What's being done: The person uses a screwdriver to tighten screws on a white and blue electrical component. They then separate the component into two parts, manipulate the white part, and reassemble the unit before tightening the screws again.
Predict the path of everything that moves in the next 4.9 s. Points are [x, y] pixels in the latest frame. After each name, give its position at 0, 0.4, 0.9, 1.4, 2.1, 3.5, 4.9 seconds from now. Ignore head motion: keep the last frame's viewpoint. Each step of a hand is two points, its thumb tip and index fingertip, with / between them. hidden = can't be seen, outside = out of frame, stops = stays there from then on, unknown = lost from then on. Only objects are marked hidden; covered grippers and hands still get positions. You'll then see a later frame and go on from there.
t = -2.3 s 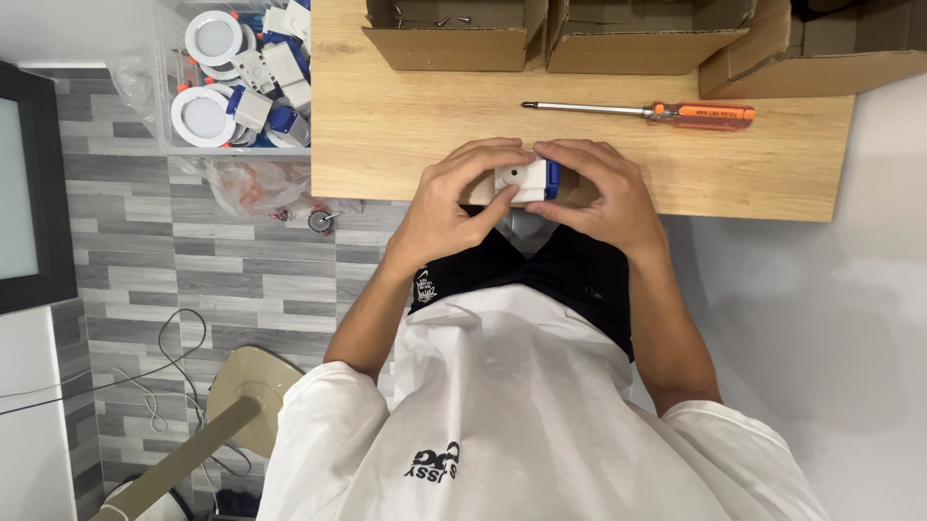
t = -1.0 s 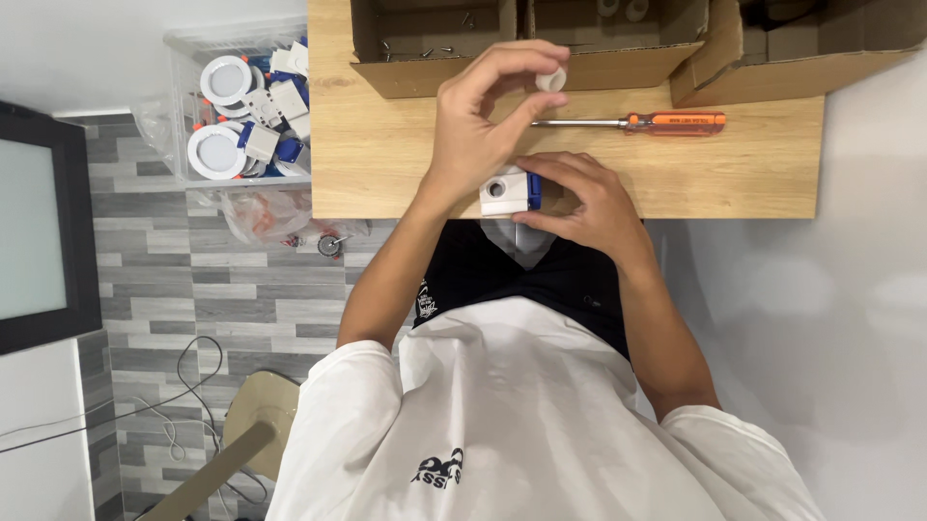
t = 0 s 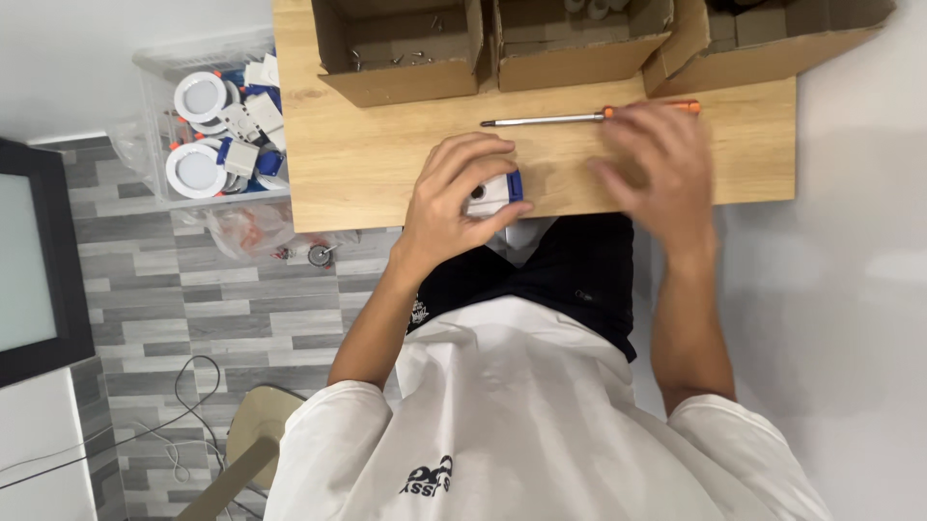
orange-handled screwdriver: [591, 117] [591, 119] [633, 161] [638, 207] [625, 208] stops
left hand: [535, 205]/[515, 171] [530, 212]/[515, 181] [519, 202]/[511, 168] [518, 201]/[508, 168] [518, 202]/[508, 167] [518, 203]/[506, 167] [499, 203]/[506, 167]
right hand: [584, 163]/[600, 127] [632, 132]/[632, 115] [695, 173]/[716, 163] [714, 209]/[722, 202] [702, 205]/[696, 197] [675, 221]/[683, 198] [678, 212]/[679, 203]

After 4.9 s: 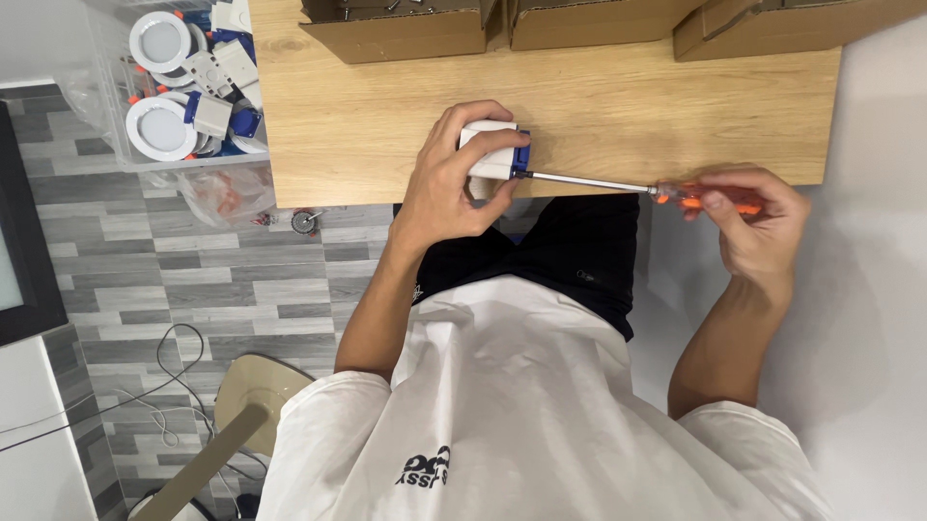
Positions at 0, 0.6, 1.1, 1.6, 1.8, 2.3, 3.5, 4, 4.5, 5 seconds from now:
orange-handled screwdriver: [643, 188] [643, 190] [645, 191] [644, 194] [650, 192] [647, 194] [647, 191] [644, 191] [655, 189] [672, 189]
left hand: [512, 179]/[523, 140] [510, 179]/[523, 139] [508, 181]/[521, 139] [509, 180]/[522, 140] [510, 179]/[522, 140] [510, 180]/[522, 140] [509, 180]/[520, 141] [509, 180]/[519, 140] [520, 173]/[518, 142] [488, 138]/[487, 133]
right hand: [706, 192]/[706, 182] [691, 205]/[708, 184] [705, 196]/[710, 185] [719, 188]/[705, 187] [710, 204]/[721, 194] [707, 203]/[716, 190] [717, 189]/[721, 180] [716, 189]/[711, 182] [725, 204]/[734, 195] [748, 211]/[756, 201]

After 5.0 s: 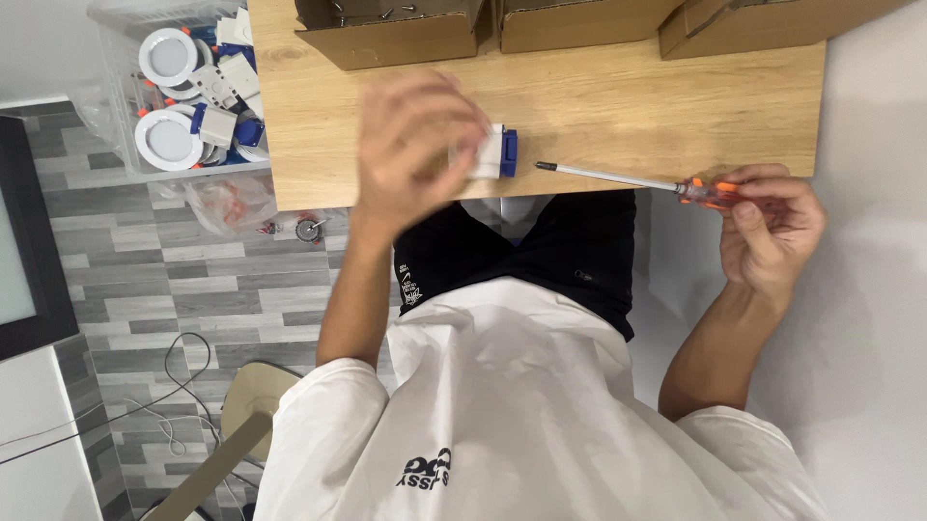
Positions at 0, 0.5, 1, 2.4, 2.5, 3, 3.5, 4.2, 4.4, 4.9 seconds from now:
orange-handled screwdriver: [665, 185] [684, 162] [675, 174] [637, 193] [637, 195] [635, 198] [634, 191] [630, 189] [630, 199] [631, 196]
left hand: [479, 135]/[477, 130] [418, 42]/[393, 58] [528, 177]/[500, 133] [529, 188]/[509, 160] stops
right hand: [741, 204]/[748, 195] [757, 198]/[758, 184] [763, 196]/[766, 185] [716, 194]/[711, 188] [713, 192]/[706, 189] [701, 206]/[693, 191] [681, 216]/[699, 196] [683, 210]/[694, 184] [703, 184]/[691, 181] [697, 194]/[690, 185]

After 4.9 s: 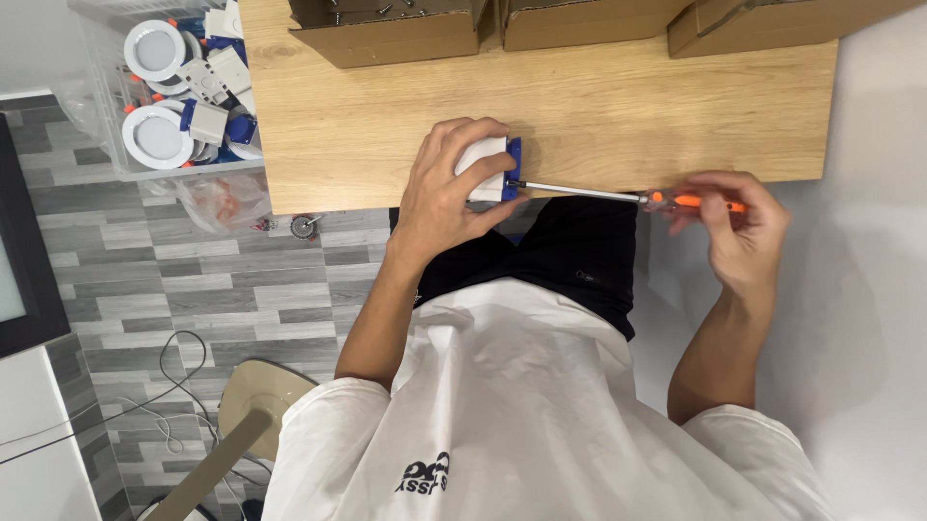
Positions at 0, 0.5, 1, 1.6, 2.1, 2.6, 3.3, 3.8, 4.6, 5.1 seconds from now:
orange-handled screwdriver: [634, 197] [634, 198] [638, 199] [637, 200] [639, 198] [639, 198] [641, 195] [641, 197] [656, 205] [649, 191]
small metal screw: hidden hidden hidden hidden [510, 181] [509, 181] [512, 181] [513, 182] [526, 190] [407, 8]
left hand: [529, 188]/[511, 162] [529, 188]/[509, 163] [515, 192]/[510, 164] [504, 184]/[510, 164] [502, 181]/[509, 162] [504, 180]/[509, 163] [506, 179]/[510, 163] [505, 179]/[509, 163] [525, 186]/[526, 186] [404, 14]/[396, 13]
right hand: [702, 195]/[695, 185] [682, 213]/[693, 192] [683, 222]/[702, 206] [686, 223]/[703, 198] [691, 217]/[711, 204] [703, 205]/[719, 184] [699, 210]/[714, 190] [694, 214]/[710, 198] [733, 211]/[723, 203] [720, 202]/[704, 196]

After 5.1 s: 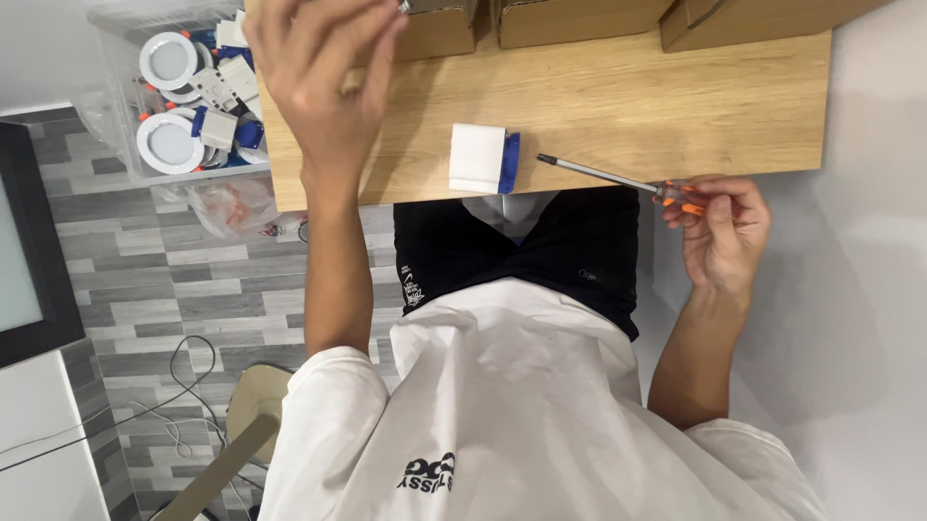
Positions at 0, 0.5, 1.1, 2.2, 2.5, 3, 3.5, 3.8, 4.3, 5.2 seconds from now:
orange-handled screwdriver: [647, 187] [672, 184] [670, 182] [652, 206] [653, 205] [647, 203] [643, 202] [639, 209] [644, 202] [641, 201]
left hand: [401, 14]/[393, 12] [494, 138]/[465, 99] [528, 185]/[498, 134] [524, 194]/[515, 175] stops
right hand: [717, 196]/[702, 190] [727, 214]/[722, 195] [757, 206]/[746, 193] [739, 217]/[732, 204] [739, 213]/[727, 199] [718, 218]/[715, 194] [698, 222]/[715, 204] [719, 204]/[703, 183] [704, 221]/[729, 190] [708, 206]/[706, 184]

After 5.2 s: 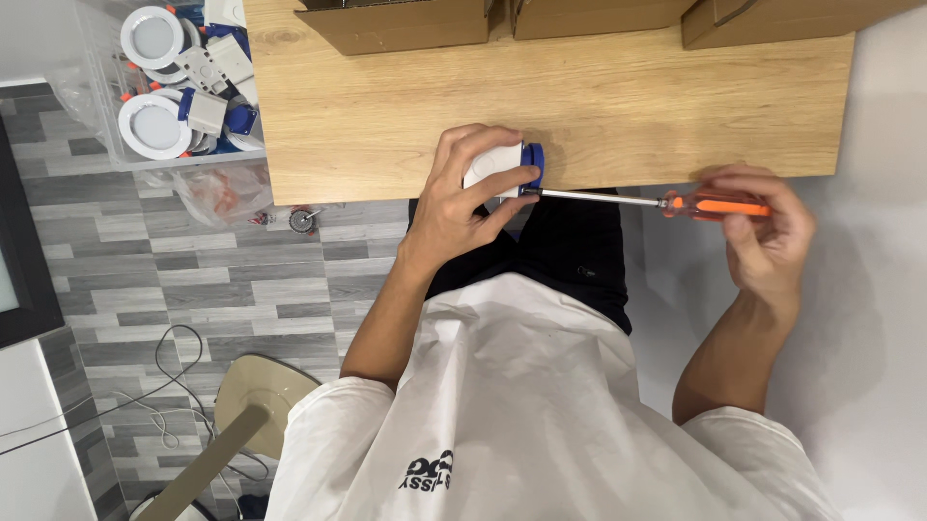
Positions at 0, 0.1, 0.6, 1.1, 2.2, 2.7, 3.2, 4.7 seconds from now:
orange-handled screwdriver: [653, 201] [649, 206] [656, 202] [657, 199] [656, 203] [659, 201] [659, 202] [673, 205]
right hand: [724, 210]/[721, 186] [730, 191]/[711, 185] [719, 211]/[725, 186] [713, 215]/[732, 191] [715, 215]/[729, 195] [719, 212]/[732, 189] [724, 204]/[724, 190] [723, 232]/[747, 220]

